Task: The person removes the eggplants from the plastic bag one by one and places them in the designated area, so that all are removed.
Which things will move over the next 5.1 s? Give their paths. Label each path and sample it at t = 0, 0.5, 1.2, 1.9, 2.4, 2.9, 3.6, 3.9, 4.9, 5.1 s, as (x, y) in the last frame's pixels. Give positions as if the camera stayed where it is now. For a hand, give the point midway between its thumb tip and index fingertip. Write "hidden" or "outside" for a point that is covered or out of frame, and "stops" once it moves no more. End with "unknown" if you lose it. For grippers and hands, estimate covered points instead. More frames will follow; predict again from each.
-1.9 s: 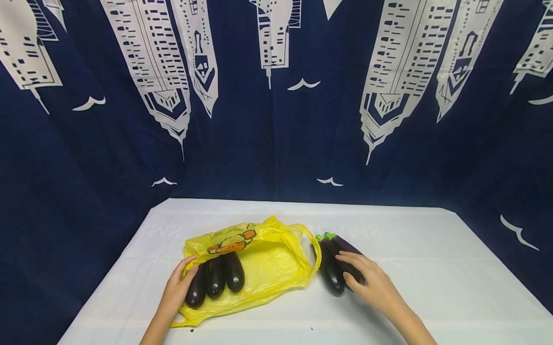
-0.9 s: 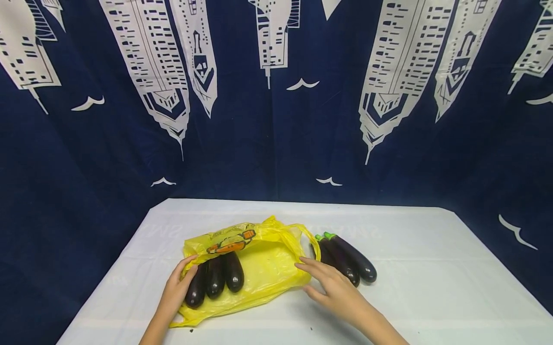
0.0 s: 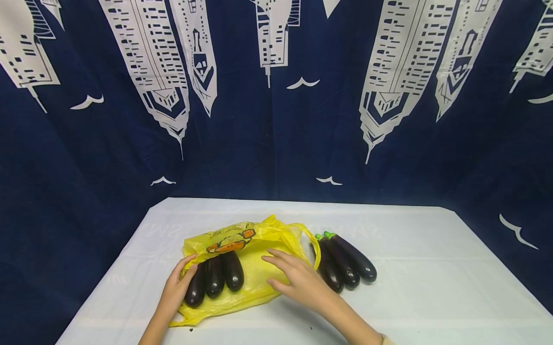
dark purple eggplant: (232, 270) (232, 270) (232, 270) (232, 271) (235, 269) (239, 271) (247, 271) (251, 272) (279, 278) (283, 278)
right hand: (271, 268) (254, 269) (237, 275) (233, 284) (239, 281) (243, 283) (254, 285) (259, 287) (290, 297) (294, 298)

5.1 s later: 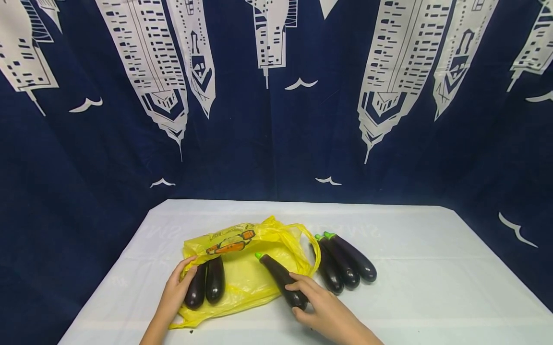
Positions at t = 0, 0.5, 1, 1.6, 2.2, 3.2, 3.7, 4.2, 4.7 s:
dark purple eggplant: (283, 279) (297, 270) (316, 258) (337, 245) (361, 240) (364, 248) stops
right hand: (293, 299) (311, 289) (328, 272) (353, 258) (376, 250) (380, 259) (379, 254) (368, 251) (344, 257)

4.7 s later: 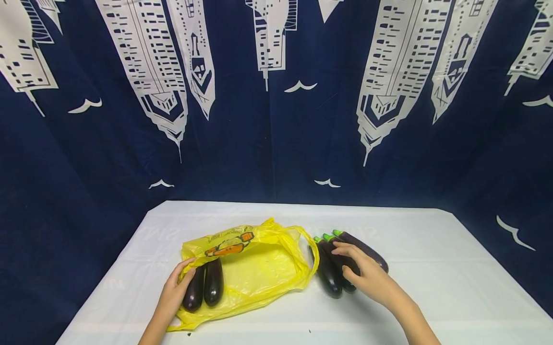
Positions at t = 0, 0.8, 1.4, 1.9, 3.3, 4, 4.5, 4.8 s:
right hand: (343, 259) (311, 280) (292, 293) (273, 296) (213, 292) (212, 296) (219, 294) (221, 292)

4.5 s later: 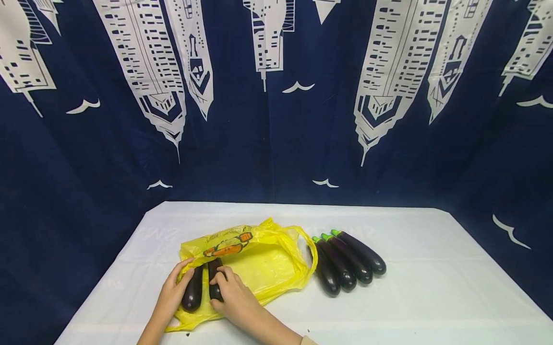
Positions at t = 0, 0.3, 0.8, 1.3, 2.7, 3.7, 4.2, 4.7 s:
dark purple eggplant: (216, 281) (220, 281) (224, 281) (229, 283) (259, 279) (304, 271) (326, 259) (356, 238)
right hand: (217, 294) (220, 292) (228, 295) (234, 298) (271, 298) (319, 288) (340, 273) (368, 252)

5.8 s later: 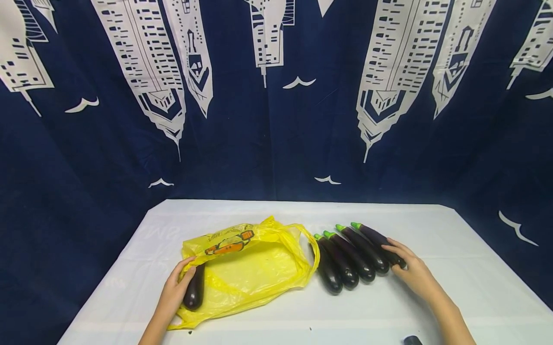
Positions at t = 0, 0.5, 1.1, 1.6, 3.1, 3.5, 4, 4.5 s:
right hand: (394, 255) (393, 259) (392, 257) (377, 252) (326, 276) (310, 286) (285, 289) (253, 295)

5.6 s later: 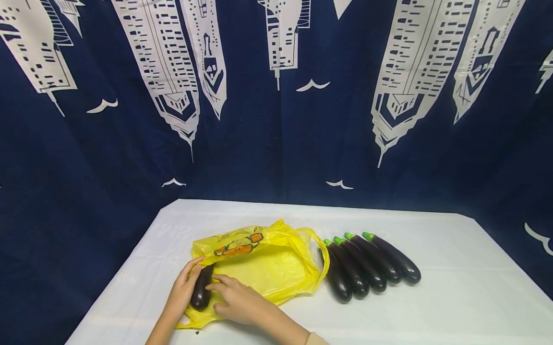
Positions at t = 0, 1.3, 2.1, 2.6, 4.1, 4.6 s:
dark purple eggplant: (202, 287) (205, 288) (217, 288) (232, 288) (270, 287) (280, 288)
right hand: (215, 297) (204, 297) (214, 303) (229, 306) (273, 301) (286, 302)

